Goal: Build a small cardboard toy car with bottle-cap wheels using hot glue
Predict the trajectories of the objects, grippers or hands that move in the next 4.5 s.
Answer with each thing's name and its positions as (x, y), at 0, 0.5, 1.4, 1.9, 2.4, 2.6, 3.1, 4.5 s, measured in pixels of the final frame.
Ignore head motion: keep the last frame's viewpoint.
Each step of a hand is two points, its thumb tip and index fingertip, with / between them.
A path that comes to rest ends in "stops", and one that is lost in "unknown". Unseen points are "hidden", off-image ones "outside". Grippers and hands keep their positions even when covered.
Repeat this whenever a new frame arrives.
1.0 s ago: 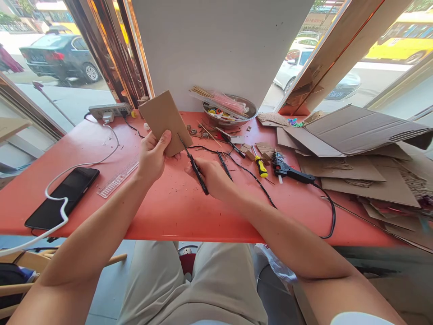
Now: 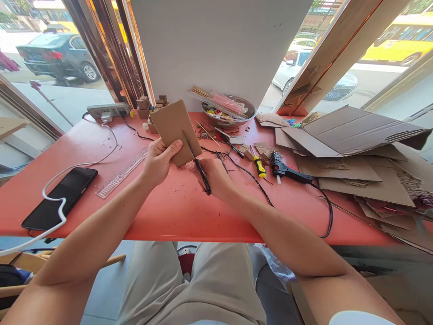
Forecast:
plain brown cardboard rectangle: (176, 133) (172, 137) (171, 140) (173, 142) (171, 143) (170, 143) (178, 145) (187, 156)
left hand: (185, 139)/(178, 148) (172, 134)/(170, 143) (170, 129)/(173, 137) (175, 129)/(176, 141) (180, 129)/(175, 147) (180, 130)/(173, 151) (183, 132)/(178, 147) (205, 150)/(181, 166)
right hand: (171, 158)/(184, 181) (173, 160)/(196, 176) (167, 165)/(192, 180) (172, 160)/(189, 184) (175, 157)/(184, 181) (174, 159)/(190, 182) (180, 149)/(193, 179) (186, 150)/(197, 175)

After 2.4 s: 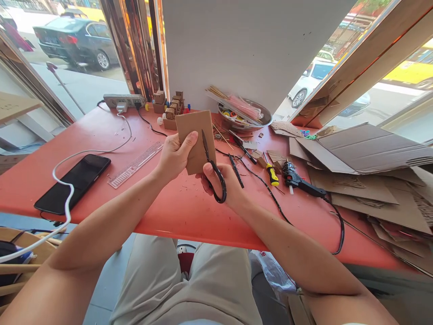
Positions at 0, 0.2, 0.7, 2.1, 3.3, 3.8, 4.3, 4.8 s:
black-handled scissors: (212, 166) (213, 165) (214, 164) (222, 165) (240, 146) (221, 172) stops
plain brown cardboard rectangle: (196, 141) (197, 141) (200, 144) (213, 156) (217, 172) (218, 180) (219, 188) (219, 188)
narrow cardboard strip with black lettering: hidden hidden hidden hidden (247, 126) (214, 153) (199, 144) (182, 134)
left hand: (202, 127)/(192, 144) (203, 128)/(190, 149) (203, 130)/(194, 145) (226, 151)/(198, 164) (219, 149)/(190, 178) (208, 170)/(194, 175) (203, 143)/(204, 142) (178, 113)/(173, 124)
right hand: (199, 156)/(198, 180) (195, 157)/(204, 181) (204, 148)/(207, 179) (211, 150)/(211, 175) (213, 149)/(225, 162) (211, 196)/(223, 195) (237, 176)/(208, 189) (217, 150)/(211, 183)

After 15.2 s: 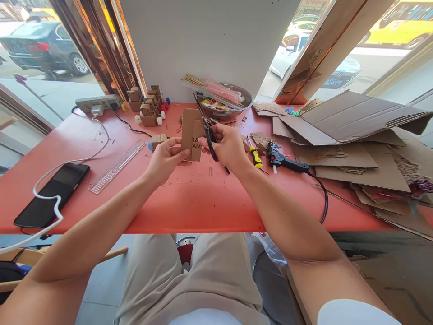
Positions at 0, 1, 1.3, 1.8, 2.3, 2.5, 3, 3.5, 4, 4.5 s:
black-handled scissors: (207, 129) (227, 116) (210, 128) (205, 133) (205, 132) (205, 132) (207, 132) (208, 131) (207, 131) (205, 127)
plain brown cardboard rectangle: (189, 134) (189, 127) (180, 128) (177, 133) (177, 126) (177, 126) (178, 125) (179, 122) (172, 121) (170, 121)
narrow cardboard strip with black lettering: (198, 140) (190, 137) (178, 135) (177, 140) (174, 131) (174, 131) (177, 134) (179, 131) (184, 128) (183, 130)
left hand: (198, 153)/(189, 144) (179, 143)/(173, 130) (169, 130)/(158, 122) (176, 134)/(162, 117) (195, 145)/(185, 144) (194, 146)/(186, 142) (195, 148)/(189, 145) (196, 145)/(187, 147) (195, 144)/(184, 152) (181, 142)/(178, 149)
right hand: (183, 138)/(202, 138) (196, 124)/(215, 128) (182, 141)/(199, 138) (178, 144)/(197, 144) (179, 145)/(197, 144) (178, 145)/(197, 143) (181, 144)/(198, 143) (182, 146)/(197, 142) (183, 149)/(201, 143) (186, 140)/(200, 137)

